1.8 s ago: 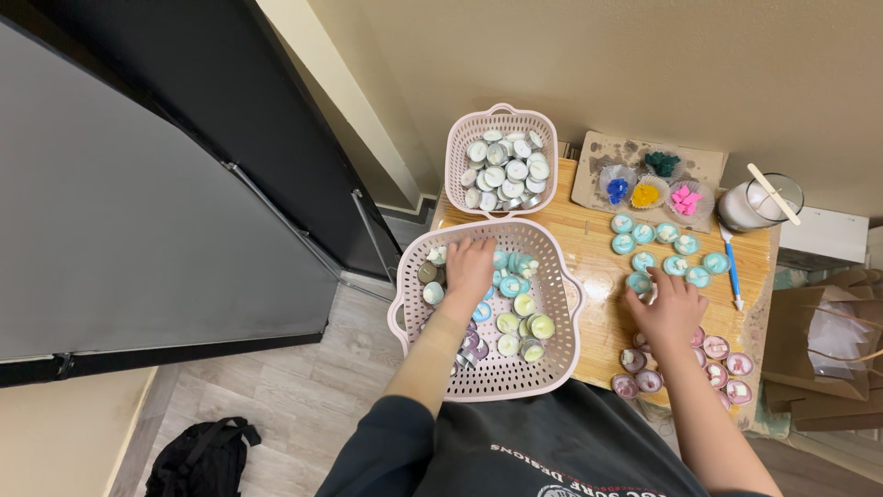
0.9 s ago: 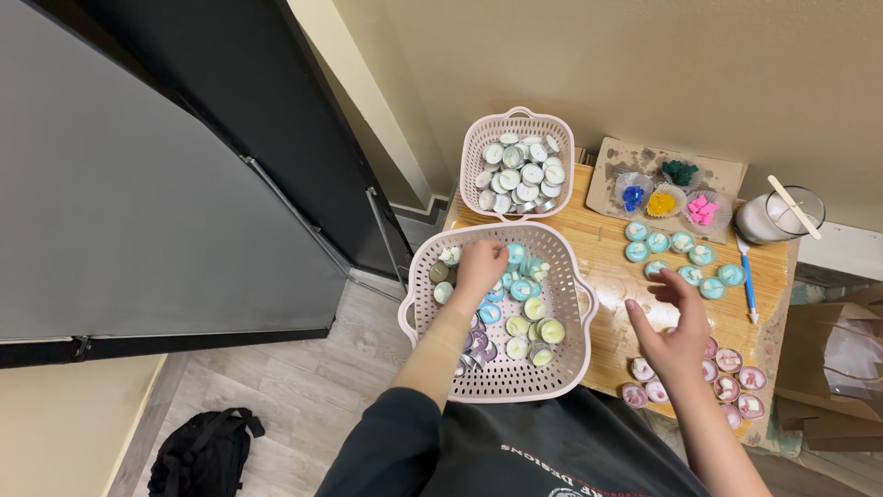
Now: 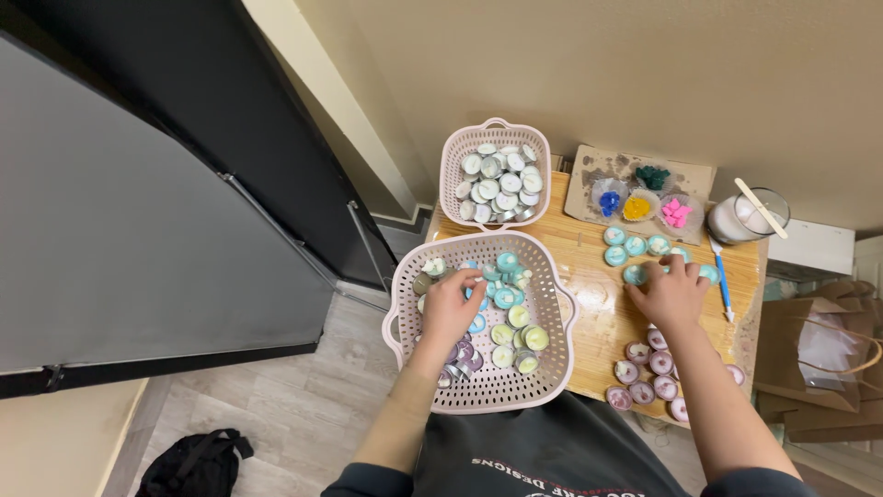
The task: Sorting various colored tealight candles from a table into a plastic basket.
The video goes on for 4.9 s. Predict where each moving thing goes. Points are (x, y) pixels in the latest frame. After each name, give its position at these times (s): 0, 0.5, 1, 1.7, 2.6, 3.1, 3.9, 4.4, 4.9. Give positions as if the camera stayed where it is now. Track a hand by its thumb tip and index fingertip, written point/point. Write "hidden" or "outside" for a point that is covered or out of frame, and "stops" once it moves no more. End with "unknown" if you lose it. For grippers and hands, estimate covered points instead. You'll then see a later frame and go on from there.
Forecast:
turquoise tealight candle: (635, 275) (559, 301) (497, 264) (493, 261) stops
turquoise tealight candle: (615, 255) (615, 255) (615, 255) (615, 255) (614, 253) (587, 260) (528, 283) (526, 298) (526, 298)
left hand: (485, 282)/(480, 271) (549, 296)/(546, 282) (492, 260)/(495, 257) (490, 250)/(480, 258) (479, 273)/(476, 260) (522, 282)/(519, 274) (535, 289)/(523, 291) (525, 287)/(514, 283) (474, 307)/(467, 298)
right hand: (628, 289)/(647, 268) (561, 319)/(568, 286) (561, 305)/(583, 267) (604, 309)/(617, 287) (601, 263)/(634, 260) (591, 269)/(609, 246) (615, 296)/(633, 273) (635, 281)/(648, 265) (609, 248)/(636, 231)

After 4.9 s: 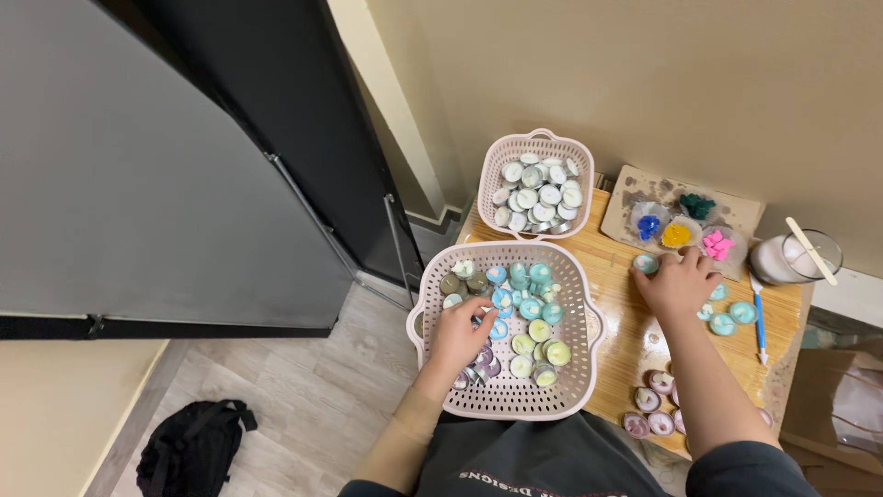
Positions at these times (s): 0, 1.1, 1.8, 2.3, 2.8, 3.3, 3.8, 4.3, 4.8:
turquoise tealight candle: (644, 264) (526, 290) (536, 291) (534, 301) stops
turquoise tealight candle: (669, 268) (669, 268) (669, 268) (660, 273) (651, 270) (552, 298) (534, 287) (553, 275) (549, 290)
left hand: (496, 313)/(490, 303) (525, 289)/(516, 296) (529, 287)/(524, 287) (509, 315)/(510, 308) (518, 308)/(519, 302) (547, 301)/(545, 300) (530, 285)/(530, 288) (551, 270)/(546, 274) (550, 275)/(534, 275)
right hand: (634, 272)/(664, 260) (609, 324)/(631, 295) (669, 322)/(686, 309) (645, 286)/(672, 266) (641, 286)/(663, 266) (554, 318)/(560, 286) (586, 326)/(603, 295) (616, 335)/(631, 313) (681, 319)/(699, 305)

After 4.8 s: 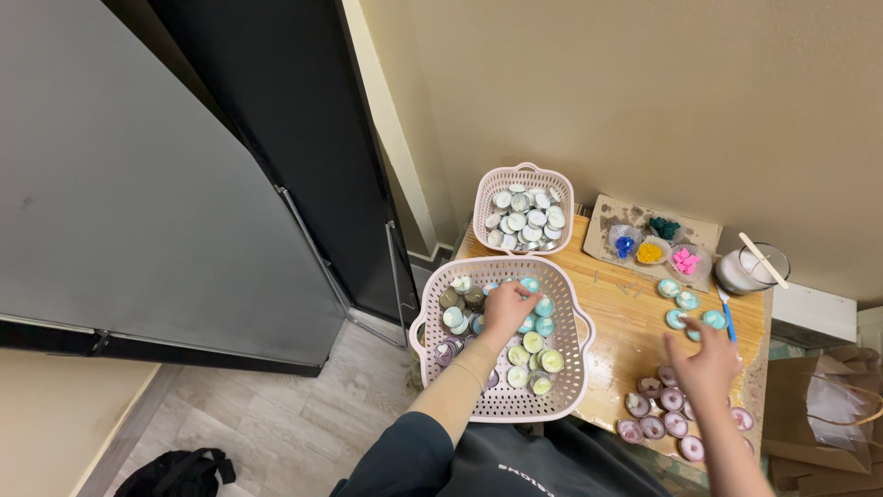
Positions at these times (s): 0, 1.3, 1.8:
turquoise tealight candle: (686, 300) (679, 299) (633, 292)
left hand: (541, 298)/(525, 298) (495, 332)/(498, 329) (514, 317)/(516, 312)
right hand: (664, 337)/(679, 322) (658, 308)/(687, 304) (623, 313)/(642, 295)

